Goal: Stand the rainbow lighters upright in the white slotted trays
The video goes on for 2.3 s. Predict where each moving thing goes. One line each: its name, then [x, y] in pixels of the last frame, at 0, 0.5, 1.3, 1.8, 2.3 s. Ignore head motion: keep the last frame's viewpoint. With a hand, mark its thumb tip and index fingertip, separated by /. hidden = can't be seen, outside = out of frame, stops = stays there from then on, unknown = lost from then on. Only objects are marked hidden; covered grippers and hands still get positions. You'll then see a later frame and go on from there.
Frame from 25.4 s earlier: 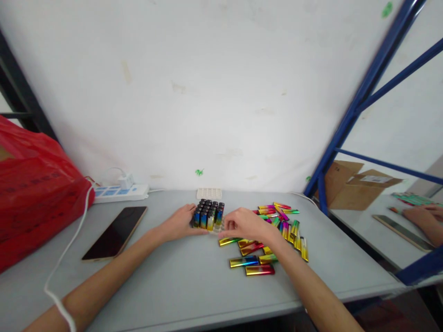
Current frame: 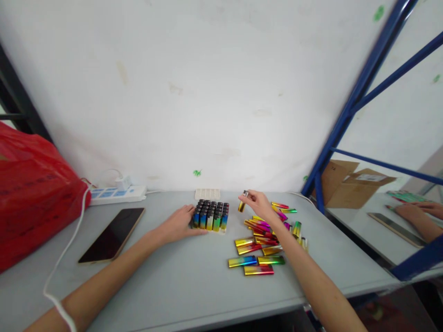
gold rainbow lighter: [243, 201] [244, 199] [234, 215] [225, 223] [224, 223]
right hand: [239, 196]/[245, 204] [236, 194]/[244, 205] [228, 207]/[236, 215] [222, 223]/[230, 229] [221, 227]/[229, 233]

